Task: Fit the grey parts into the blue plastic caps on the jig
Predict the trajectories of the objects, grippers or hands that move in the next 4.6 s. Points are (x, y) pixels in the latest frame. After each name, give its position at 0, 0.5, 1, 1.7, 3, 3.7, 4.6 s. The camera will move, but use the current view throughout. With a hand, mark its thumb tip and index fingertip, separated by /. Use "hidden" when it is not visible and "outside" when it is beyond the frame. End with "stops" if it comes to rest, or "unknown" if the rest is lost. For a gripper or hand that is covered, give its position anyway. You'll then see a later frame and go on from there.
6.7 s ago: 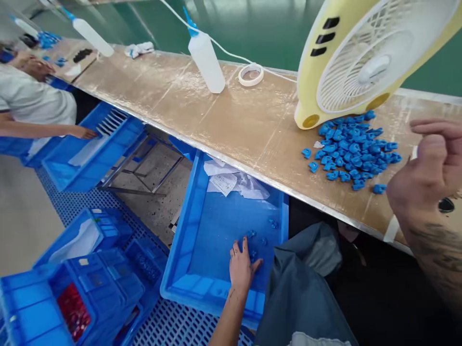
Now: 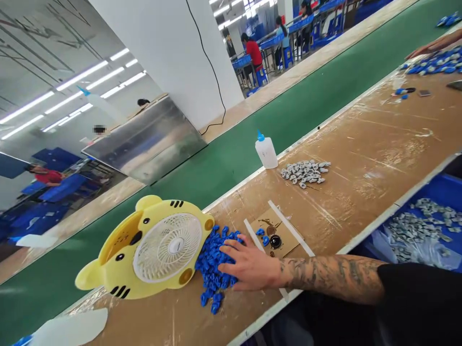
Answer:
blue plastic cap: hidden hidden (226, 276) (268, 245) (265, 231) (259, 226) (263, 193)
small grey part: hidden hidden (294, 197) (274, 214) (269, 220) (262, 216) (267, 192)
right hand: (234, 285)/(224, 267) (306, 179)/(305, 180) (292, 198)/(289, 201) (275, 216)/(273, 216) (269, 221)/(265, 224) (263, 215)/(260, 218) (295, 178)/(294, 182)

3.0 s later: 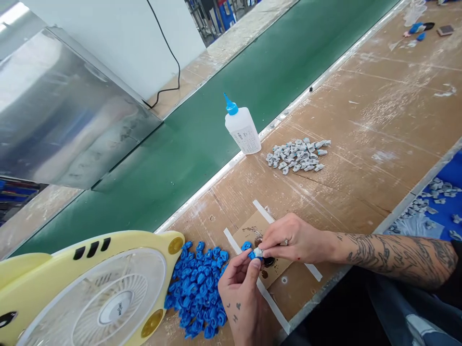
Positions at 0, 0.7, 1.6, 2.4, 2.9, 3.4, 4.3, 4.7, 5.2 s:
blue plastic cap: (253, 255) (245, 245) (245, 196) stops
small grey part: (258, 252) (247, 246) (249, 193) stops
blue plastic cap: hidden hidden (219, 254) (263, 267) (259, 264) (255, 266) (253, 200) stops
small grey part: hidden hidden hidden (273, 229) (271, 242) (261, 266) (256, 196) stops
blue plastic cap: hidden hidden hidden hidden hidden hidden hidden (217, 266) (251, 274)
left hand: (256, 255)/(248, 251) (242, 253)/(236, 242) (218, 258)/(217, 248) (262, 271)/(263, 263) (260, 267)/(254, 259) (258, 267)/(251, 263) (217, 248)/(225, 245) (217, 267)/(213, 257) (254, 279)/(247, 270)
right hand: (258, 254)/(253, 256) (248, 246)/(245, 245) (285, 169)/(284, 174) (274, 229)/(270, 231) (273, 246)/(267, 245) (264, 268)/(258, 270) (271, 170)/(268, 173) (278, 165)/(277, 171) (278, 225)/(273, 223)

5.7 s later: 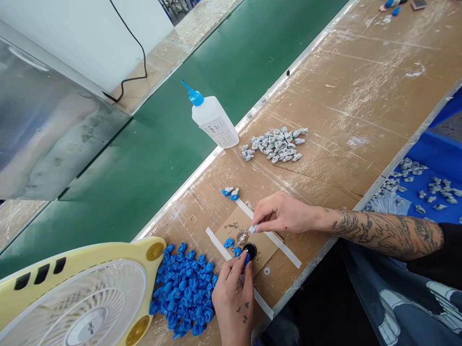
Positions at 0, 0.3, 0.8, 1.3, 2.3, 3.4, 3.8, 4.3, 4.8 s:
blue plastic cap: (246, 258) (237, 262) (232, 261) (232, 205) stops
small grey part: (253, 229) (248, 244) (235, 260) (236, 201) stops
blue plastic cap: hidden hidden hidden hidden (231, 275) (236, 260) (221, 245) (220, 207) (220, 207)
small grey part: hidden hidden hidden hidden (257, 200) (241, 252) (229, 240) (224, 205) (224, 205)
left hand: (246, 261)/(248, 250) (239, 263)/(232, 259) (233, 265)/(229, 259) (200, 255)/(209, 249) (230, 280)/(227, 272) (237, 264)/(231, 261) (221, 249)/(217, 243) (201, 222)/(203, 213) (195, 249)/(193, 246)
right hand: (253, 230)/(250, 229) (249, 246)/(245, 244) (233, 268)/(230, 270) (235, 200)/(236, 198) (256, 201)/(255, 203) (239, 259)/(237, 259) (226, 250)/(222, 245) (255, 165)/(254, 170) (257, 211)/(251, 217)

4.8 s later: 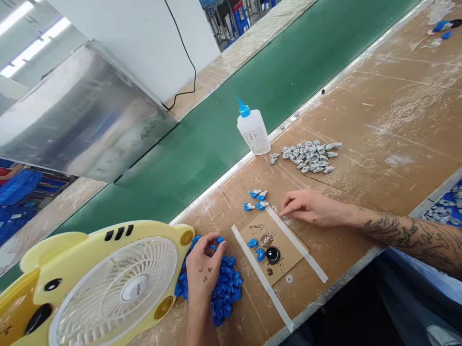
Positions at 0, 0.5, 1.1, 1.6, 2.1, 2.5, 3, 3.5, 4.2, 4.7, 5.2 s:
blue plastic cap: (219, 240) (255, 273) (273, 257) (267, 257) (255, 245) (241, 213) stops
small grey part: (281, 213) (286, 227) (287, 238) (273, 250) (260, 243) (245, 213) stops
blue plastic cap: hidden hidden hidden hidden hidden hidden hidden (221, 250) (263, 266) (271, 257) (265, 259)
small grey part: hidden hidden hidden hidden hidden hidden (274, 184) (283, 233) (278, 243) (277, 246) (269, 256)
left hand: (223, 239)/(221, 237) (255, 279)/(245, 266) (273, 262)/(271, 254) (266, 258)/(257, 255) (258, 245)/(252, 238) (232, 215)/(234, 209) (217, 243)/(224, 242) (223, 249)/(224, 245) (269, 271)/(265, 260) (272, 260)/(273, 252) (270, 261)/(263, 259)
right hand: (286, 214)/(278, 219) (286, 228)/(285, 233) (287, 238)/(283, 241) (275, 252)/(272, 253) (262, 246)/(259, 243) (276, 165)/(269, 166) (274, 188)/(267, 186) (286, 236)/(279, 232) (282, 245)/(279, 244) (282, 247)/(280, 248) (274, 260)/(270, 259)

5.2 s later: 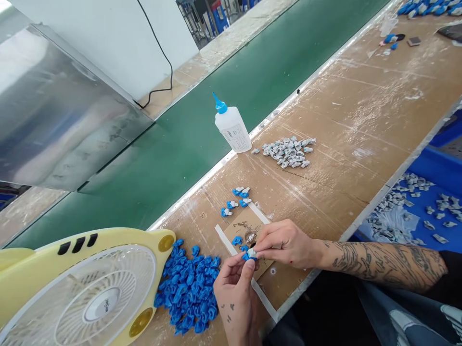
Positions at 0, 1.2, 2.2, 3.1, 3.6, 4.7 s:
blue plastic cap: (247, 256) (220, 217) stops
small grey part: (252, 253) (224, 215) stops
blue plastic cap: hidden hidden (246, 264) (247, 257) (242, 250) (217, 224)
small grey part: hidden hidden (266, 238) (256, 246) (248, 246) (222, 223)
left hand: (251, 257)/(246, 256) (197, 252)/(202, 251) (251, 264)/(243, 263) (252, 258)/(243, 259) (248, 251)/(241, 250) (214, 263)/(221, 258)

